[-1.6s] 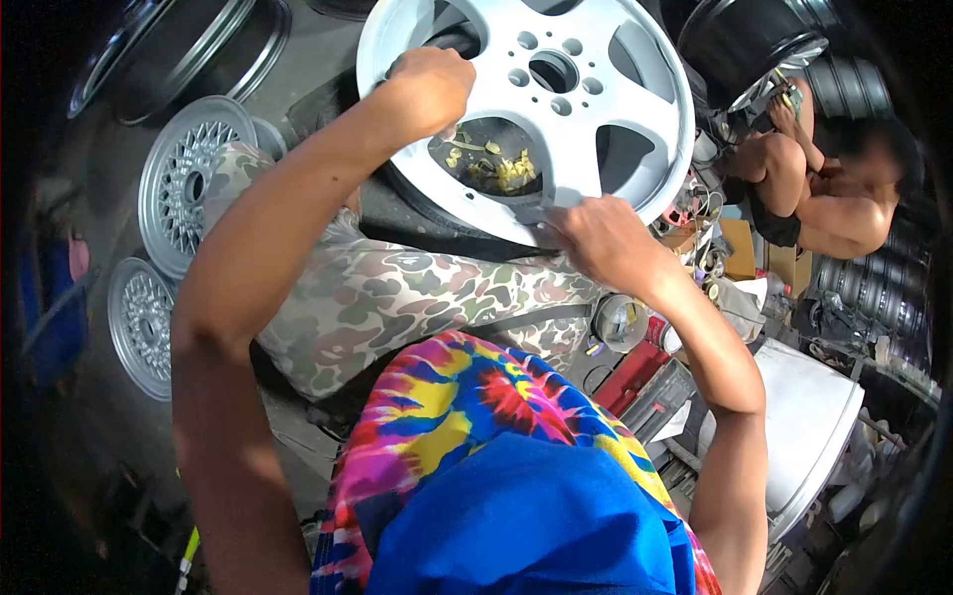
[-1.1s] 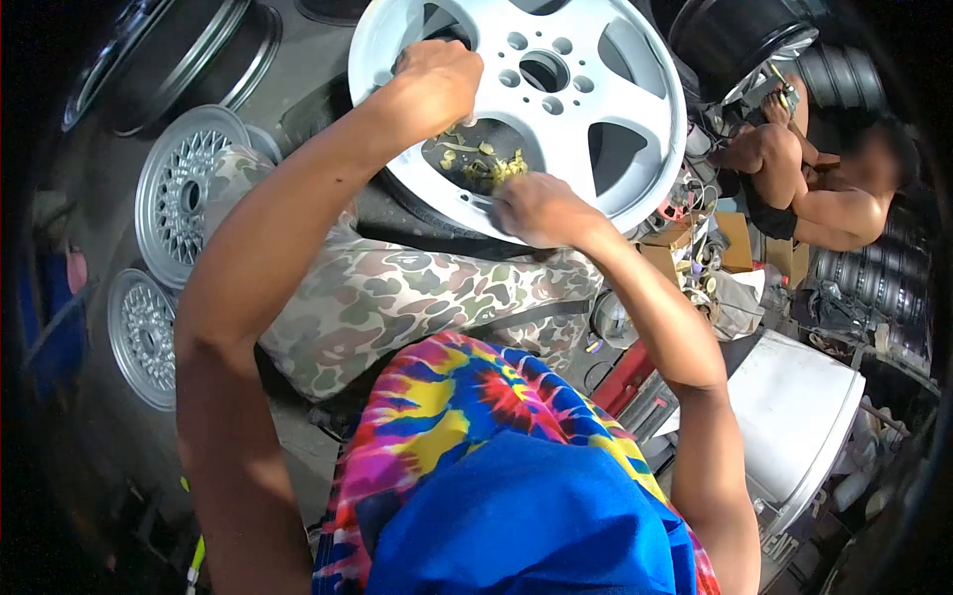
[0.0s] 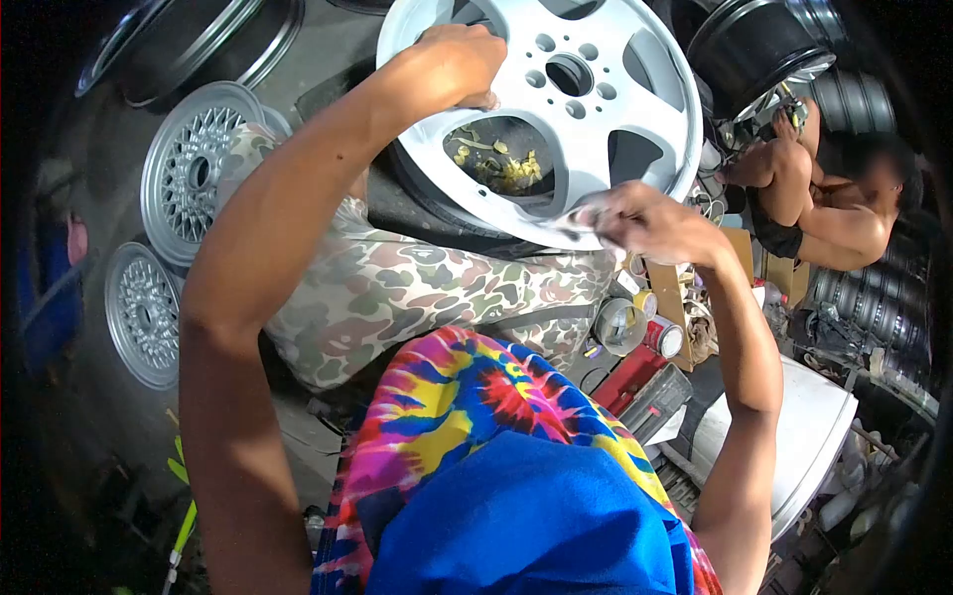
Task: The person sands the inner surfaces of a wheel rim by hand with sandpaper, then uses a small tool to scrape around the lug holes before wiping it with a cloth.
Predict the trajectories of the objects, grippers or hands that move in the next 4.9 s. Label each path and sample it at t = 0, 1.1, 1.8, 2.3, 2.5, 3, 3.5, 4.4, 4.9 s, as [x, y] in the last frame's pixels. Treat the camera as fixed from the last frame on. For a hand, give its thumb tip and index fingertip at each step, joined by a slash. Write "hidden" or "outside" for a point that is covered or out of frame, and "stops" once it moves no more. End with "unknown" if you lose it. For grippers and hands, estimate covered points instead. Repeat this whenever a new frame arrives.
small grey sandpaper piece: [581, 223] [572, 153] [459, 123] [511, 195] [534, 210] [587, 162] [615, 201] [639, 183] [639, 179]
left hand: [487, 102]/[463, 67] [481, 234]/[464, 195] [452, 67]/[419, 42] [484, 116]/[486, 63] [498, 112]/[520, 62] [581, 134]/[560, 127] [620, 181]/[623, 175] [658, 168]/[647, 173] [653, 160]/[643, 168]
right hand: [596, 230]/[580, 223] [579, 177]/[573, 155] [457, 151]/[459, 130] [512, 196]/[521, 194] [536, 212]/[549, 212] [608, 180]/[593, 182] [631, 205]/[630, 192] [656, 198]/[658, 175] [662, 177]/[655, 158]

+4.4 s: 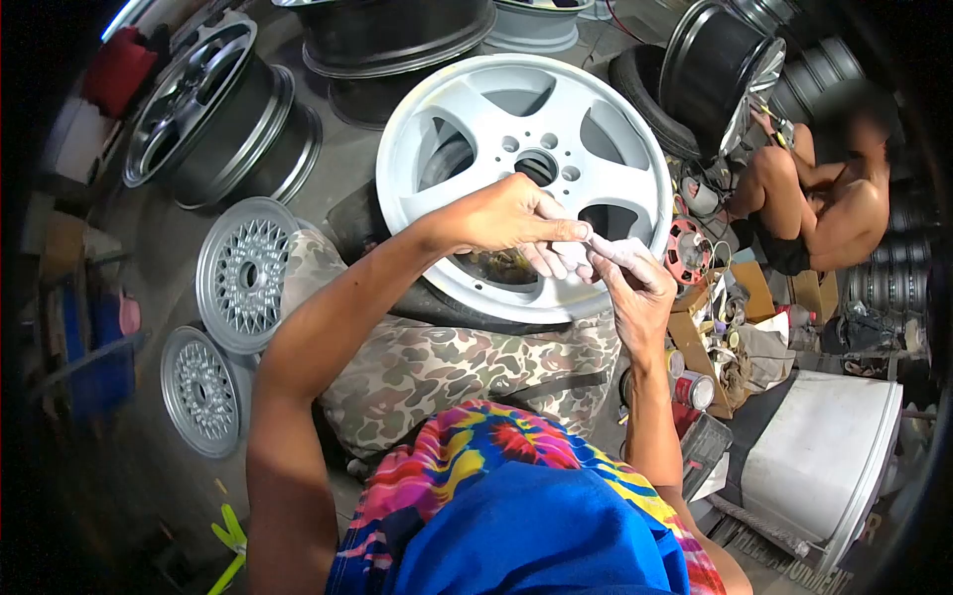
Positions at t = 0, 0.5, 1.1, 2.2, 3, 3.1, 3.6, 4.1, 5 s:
small grey sandpaper piece: [578, 247] [578, 244] [577, 222] [586, 221] [586, 217] [585, 216] [582, 176] [587, 182] [564, 181]
left hand: [582, 231]/[585, 237] [578, 225]/[579, 234] [574, 203]/[578, 206] [584, 194]/[587, 200] [582, 208]/[589, 207] [584, 207]/[589, 206] [564, 158]/[572, 162] [496, 114]/[490, 109] [476, 124]/[464, 122]
right hand: [599, 256]/[595, 236] [599, 236]/[594, 221] [594, 219]/[592, 209] [606, 217]/[598, 206] [600, 222]/[596, 205] [601, 221]/[598, 205] [598, 202]/[594, 165] [587, 186]/[584, 179] [570, 183]/[566, 179]

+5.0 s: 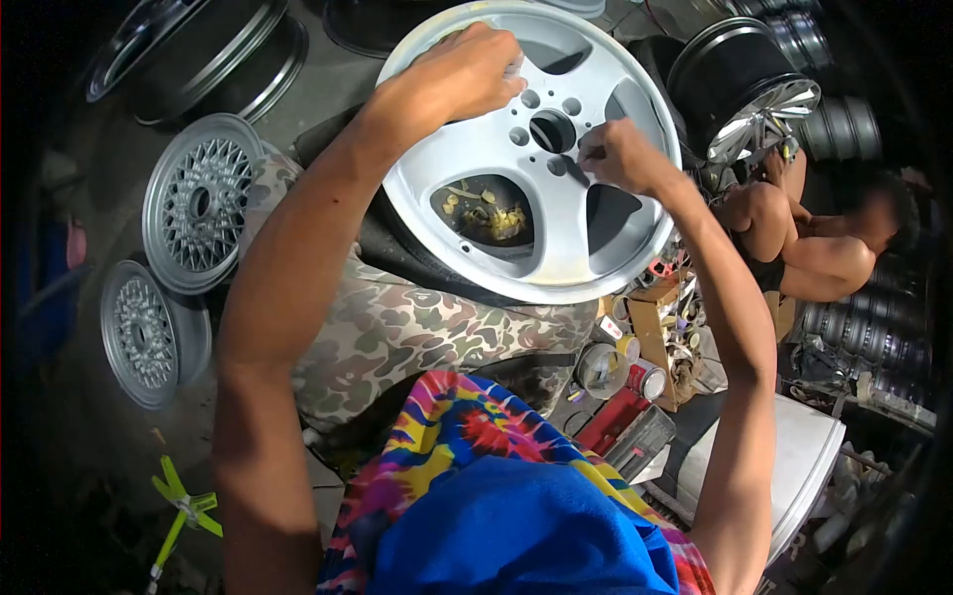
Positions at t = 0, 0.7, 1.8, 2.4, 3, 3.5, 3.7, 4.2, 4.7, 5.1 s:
small grey sandpaper piece: [587, 155] [611, 124] [588, 113] [578, 155] [542, 144] [544, 124] [588, 71] [561, 85] [572, 68] [538, 99]
left hand: [518, 70]/[502, 63] [508, 77]/[495, 67] [485, 72]/[469, 69] [508, 77]/[496, 61] [508, 82]/[493, 69] [474, 76]/[462, 59] [476, 67]/[463, 52] [470, 79]/[454, 64] [466, 74]/[450, 60] [465, 81]/[450, 69]
right hand: [593, 160]/[589, 154] [615, 120]/[614, 119] [596, 116]/[591, 111] [581, 149]/[577, 153] [543, 154]/[543, 144] [546, 120]/[547, 120] [584, 64]/[582, 68] [562, 84]/[558, 78] [575, 69]/[573, 64] [540, 89]/[540, 95]

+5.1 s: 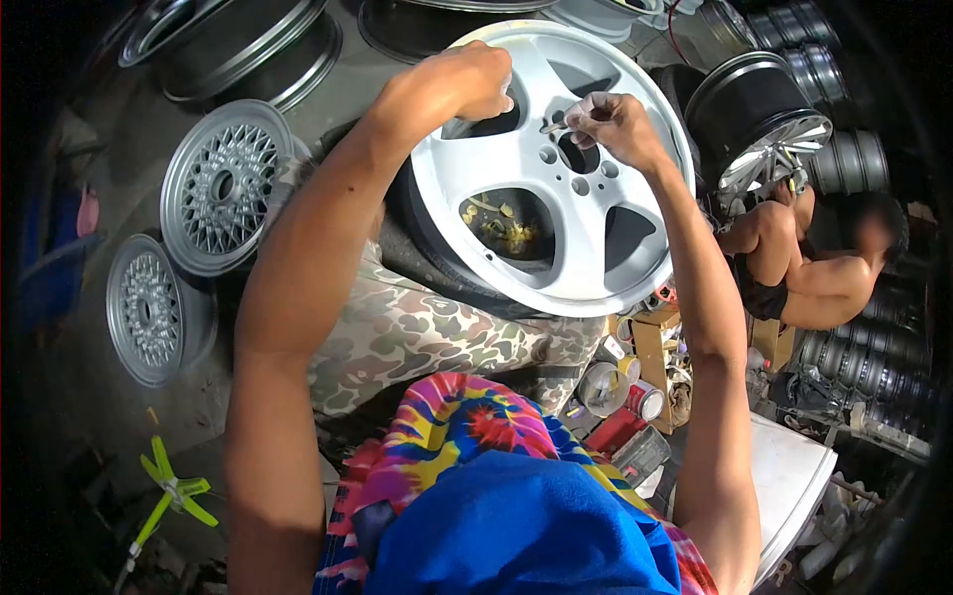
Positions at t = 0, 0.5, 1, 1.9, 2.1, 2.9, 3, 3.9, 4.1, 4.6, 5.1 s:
small grey sandpaper piece: [570, 122] [555, 118] [658, 101] [592, 373] [606, 352] [578, 372] [560, 406] hidden hidden hidden hidden
off-white wiping cloth: hidden hidden hidden [539, 465] [539, 465] [539, 465] [539, 465] [714, 423] [745, 375] [806, 355] [515, 191]
left hand: [506, 99]/[492, 85] [509, 122]/[502, 95] [483, 189]/[481, 142] [484, 185]/[470, 130] [542, 200]/[541, 155] [543, 262]/[526, 247] [568, 271]/[554, 258] [717, 438]/[718, 425] [733, 434]/[720, 399] [671, 63]/[662, 72] [573, 32]/[560, 26]
right hand: [573, 113]/[573, 118] [558, 130]/[554, 123] [665, 99]/[658, 104] [599, 371]/[596, 370] [611, 348]/[609, 346] [578, 367]/[572, 367] [564, 401]/[559, 407] [737, 497]/[749, 460] [739, 469]/[739, 408] [762, 334]/[762, 334] [555, 241]/[577, 199]

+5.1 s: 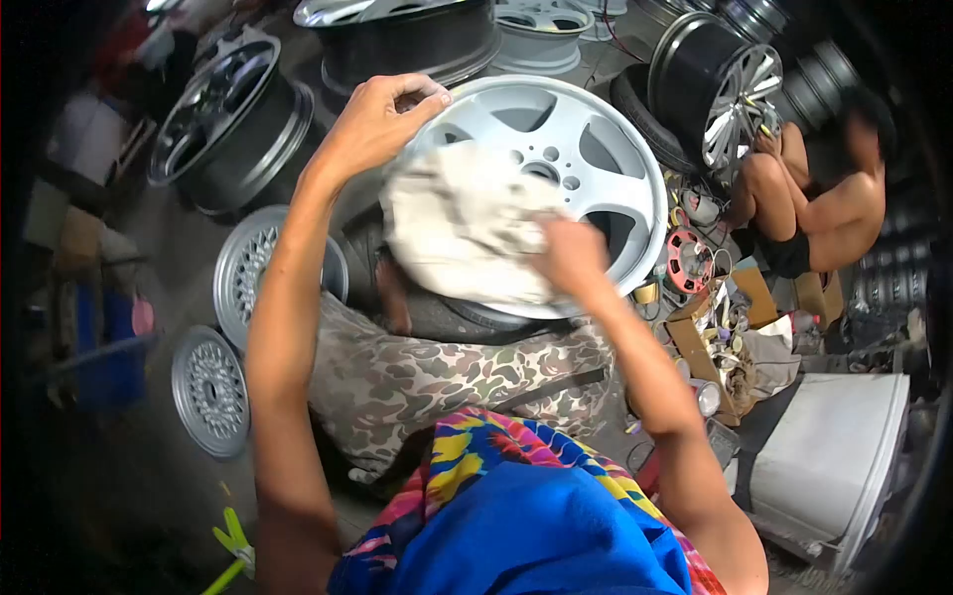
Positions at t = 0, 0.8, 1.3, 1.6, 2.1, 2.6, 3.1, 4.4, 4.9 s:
off-white wiping cloth: [474, 223] [508, 278] [483, 260] [595, 255] [644, 243] [685, 138] [617, 141] [482, 126] [394, 135]
left hand: [444, 93]/[443, 91] [437, 143]/[428, 140] [437, 167]/[423, 164] [419, 173]/[406, 166] [428, 187]/[417, 177] [460, 237]/[447, 228] [468, 318]/[469, 305] [494, 272]/[497, 264] [520, 287]/[513, 273]
right hand: [525, 255]/[534, 215] [469, 314]/[493, 287] [440, 300]/[449, 252] [628, 278]/[618, 258] [587, 263]/[583, 251] [693, 147]/[692, 127] [597, 148]/[588, 148] [437, 164]/[424, 149] [404, 97]/[405, 114]

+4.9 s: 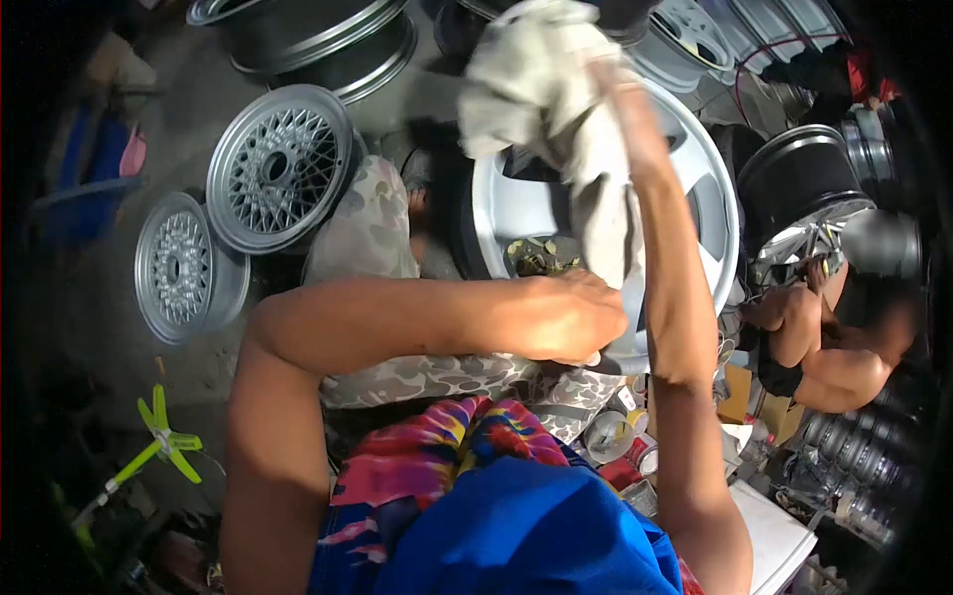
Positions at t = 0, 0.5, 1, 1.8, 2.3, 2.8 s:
off-white wiping cloth: [558, 112] [643, 140] [684, 278] [705, 211] [566, 232] [559, 260]
left hand: [591, 353]/[588, 332] [582, 233]/[581, 189] [551, 241]/[560, 188] [567, 153]/[558, 126] [510, 99]/[488, 112] [515, 130]/[501, 93]
right hand: [580, 61]/[558, 75] [676, 178]/[676, 155] [656, 257]/[684, 227] [710, 167]/[712, 166] [539, 337]/[543, 288] [524, 281]/[532, 279]

